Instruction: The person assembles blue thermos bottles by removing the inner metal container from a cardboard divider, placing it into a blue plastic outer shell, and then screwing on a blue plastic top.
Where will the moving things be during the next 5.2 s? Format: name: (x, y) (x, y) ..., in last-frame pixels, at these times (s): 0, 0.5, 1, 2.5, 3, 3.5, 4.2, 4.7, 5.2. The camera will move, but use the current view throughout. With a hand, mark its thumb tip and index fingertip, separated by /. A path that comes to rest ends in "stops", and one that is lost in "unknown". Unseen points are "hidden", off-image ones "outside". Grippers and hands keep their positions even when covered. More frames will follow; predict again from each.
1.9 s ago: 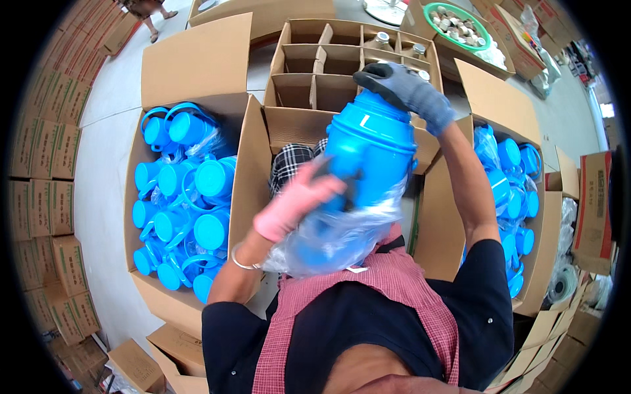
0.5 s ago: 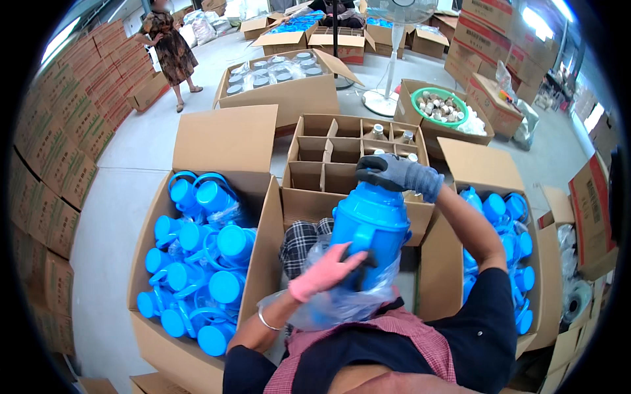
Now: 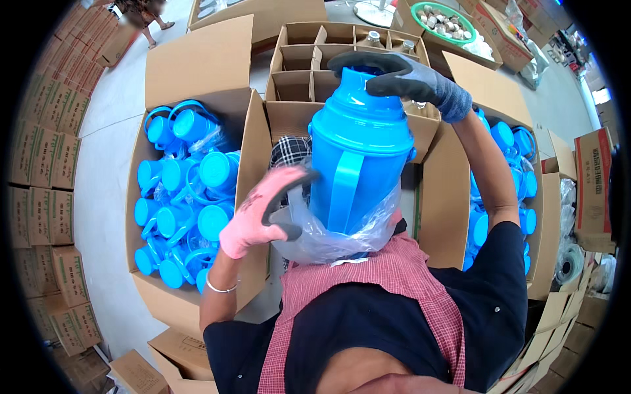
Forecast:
blue thermos in clear plastic bag: (357, 163) (347, 169) (335, 164) (337, 140) (331, 131) (334, 146) (181, 148) (215, 126) (232, 127)
left hand: (306, 238)/(308, 174) (298, 200)/(332, 190) (339, 165)/(348, 148) (263, 117)/(264, 108) (263, 109)/(266, 102) (260, 147)/(253, 140) (187, 171)/(190, 159) (198, 139)/(205, 141) (179, 113)/(174, 108)
right hand: (366, 91)/(341, 69) (331, 111)/(304, 82) (368, 88)/(363, 59) (412, 144)/(410, 124) (414, 143)/(405, 120) (407, 118)/(407, 97) (194, 165)/(165, 103) (226, 126)/(224, 94) (270, 141)/(266, 119)

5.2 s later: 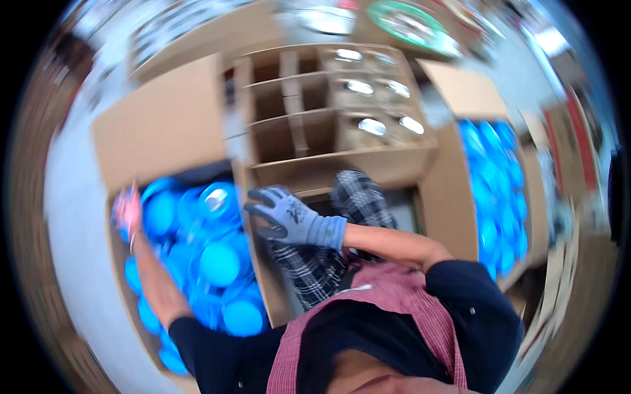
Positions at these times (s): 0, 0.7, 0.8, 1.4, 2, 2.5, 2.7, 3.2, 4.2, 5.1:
blue plastic cup lid: (509, 216) (509, 216) (509, 216) (504, 213) (390, 222) (210, 177) (211, 181) (212, 191) stops
blue thermos shell in clear plastic bag: hidden (469, 213) (469, 213) (469, 213) (469, 213) (478, 211) (496, 204) (571, 182) (432, 267) (432, 267)
blue plastic thermos top with spout: hidden hidden hidden hidden hidden (482, 198) (520, 194) (505, 192) (419, 180) (419, 180)
left hand: (147, 180)/(140, 173) (228, 248)/(208, 233) (251, 243)/(231, 225) (358, 230)/(355, 207) (370, 222)/(362, 195) (202, 182)/(190, 191) (211, 168)/(200, 164) (515, 123)/(509, 83) (279, 160)/(292, 156) (338, 139)/(350, 148)
right hand: (272, 221)/(262, 197) (485, 198)/(503, 173) (487, 196)/(504, 171) (477, 215)/(494, 191) (475, 220)/(489, 187) (489, 190)/(493, 183) (521, 188)/(527, 178) unknown

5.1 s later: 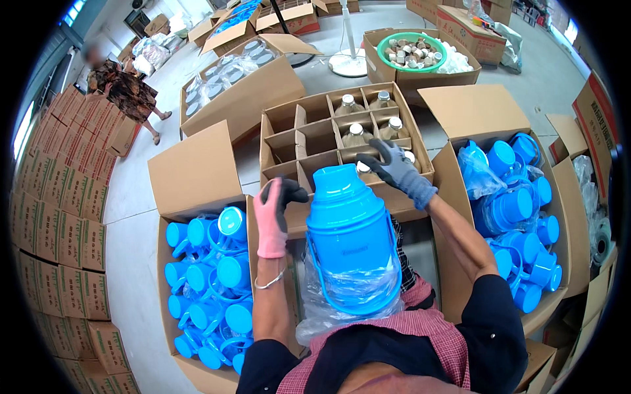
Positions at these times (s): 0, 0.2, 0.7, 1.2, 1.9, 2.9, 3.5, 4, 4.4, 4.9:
blue thermos shell in clear plastic bag: (353, 264) (349, 263) (345, 266) (343, 261) (340, 241) stops
blue plastic thermos top with spout: (341, 195) (337, 197) (330, 199) (320, 194) (289, 170) (285, 77) (306, 85) (285, 98) (276, 105) (268, 121)
shiny metal inner container: (365, 170) hidden hidden hidden (355, 175) (329, 133) (330, 140) (327, 144) (319, 124) (314, 146)
left hand: (281, 181)/(297, 185) (298, 180)/(303, 173) (301, 182)/(301, 175) (318, 193)/(306, 165) (300, 196)/(288, 185) (265, 105)/(244, 90) (327, 104)/(284, 73) (306, 123)/(264, 92) (312, 146)/(261, 92) (305, 172)/(256, 106)
right hand: (360, 168)/(354, 151) (334, 181)/(332, 157) (329, 181)/(324, 155) (336, 189)/(328, 164) (355, 178)/(348, 153) (326, 82)/(330, 58) (346, 84)/(344, 77) (345, 120)/(334, 128) (354, 122)/(346, 116) (356, 123)/(344, 118)

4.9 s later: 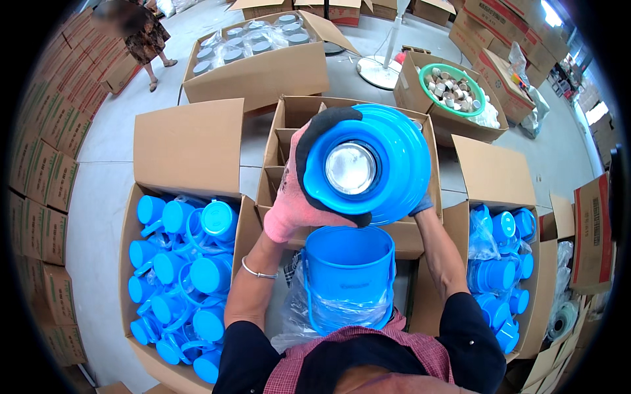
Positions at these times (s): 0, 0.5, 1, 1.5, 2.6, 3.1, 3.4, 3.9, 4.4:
blue thermos shell in clear plastic bag: (349, 280) (349, 280) (349, 280) (349, 280) (342, 294) (346, 303) (347, 309) (344, 301) (339, 310)
blue plastic thermos top with spout: (368, 164) (372, 163) (241, 67) (299, 101) (345, 213) (348, 233) (349, 239) (347, 232) (341, 242)
shiny metal inner container: (352, 168) (360, 151) (314, 145) (324, 184) hidden hidden hidden hidden hidden
left hand: (365, 226)/(332, 115) (363, 210)/(330, 103) (203, 67)/(224, 56) (270, 85)/(287, 81) (324, 195)/(327, 185) (342, 225)/(325, 205) (336, 232)/(324, 216) (312, 216)/(324, 210) (309, 234)/(323, 226)
right hand: (400, 158)/(388, 145) (405, 152)/(386, 144) (405, 176)/(374, 185) (370, 214)/(361, 203) (409, 203)/(395, 182) (367, 213)/(343, 200) (358, 222)/(346, 204) (345, 218)/(343, 196) (344, 248)/(348, 213)

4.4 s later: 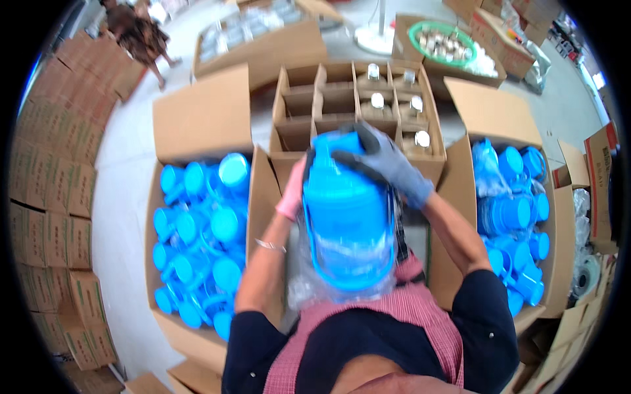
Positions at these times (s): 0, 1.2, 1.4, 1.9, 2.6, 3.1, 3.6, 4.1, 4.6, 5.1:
blue thermos shell in clear plastic bag: (349, 234) (399, 284) (393, 257) (380, 269) (379, 271) (374, 283) (359, 275) (365, 225) (365, 197) (358, 202)
blue plastic thermos top with spout: (342, 163) (416, 178) (413, 173) (403, 183) (401, 175) (375, 178) (302, 167) hidden hidden hidden
left hand: (315, 163)/(328, 157) (353, 234)/(366, 251) (385, 254)/(381, 232) (341, 224)/(352, 218) (363, 266)/(360, 241) (351, 275)/(390, 267) (364, 229)/(372, 210) (293, 188)/(285, 174) (299, 182)/(305, 176) (301, 180)/(308, 175)
right hand: (340, 155)/(343, 130) (436, 176)/(415, 136) (421, 171)/(411, 134) (418, 180)/(397, 145) (401, 163)/(378, 144) (384, 185)/(365, 126) (417, 230)/(419, 202) (416, 180)/(416, 147) (433, 192)/(428, 171) (431, 186)/(425, 166)

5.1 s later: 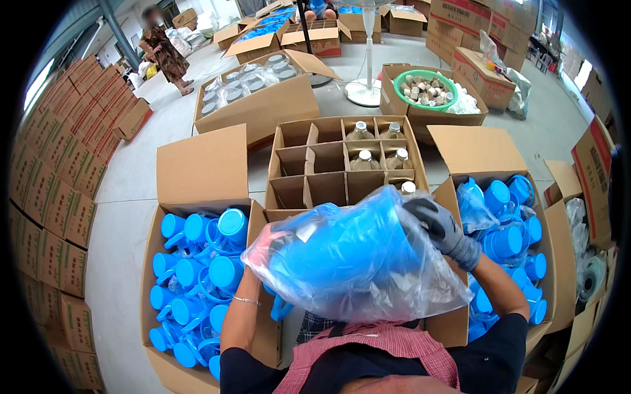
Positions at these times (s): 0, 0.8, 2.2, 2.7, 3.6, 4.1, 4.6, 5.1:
blue thermos shell in clear plastic bag: (345, 251) (344, 253) (487, 247) (504, 254) (470, 259) stops
blue plastic thermos top with spout: hidden hidden (434, 305) (524, 240) (476, 254) stops
blue thermos with cup lid in clear plastic bag: (502, 242) (502, 242) hidden hidden (513, 241) (516, 237) (528, 232) (396, 257)
left hand: (293, 233)/(300, 228) (290, 247)/(292, 236) (438, 247)/(444, 241) (507, 260)/(511, 272) (397, 243)/(409, 242) (386, 244)/(396, 244) (413, 195)/(423, 180) (332, 299)/(335, 294)
right hand: (414, 231)/(406, 213) (403, 236)/(396, 223) (461, 331)/(491, 286) (531, 249)/(543, 213) (509, 222)/(520, 203) (528, 220)/(533, 210) (568, 115)/(558, 75) (441, 186)/(422, 168)

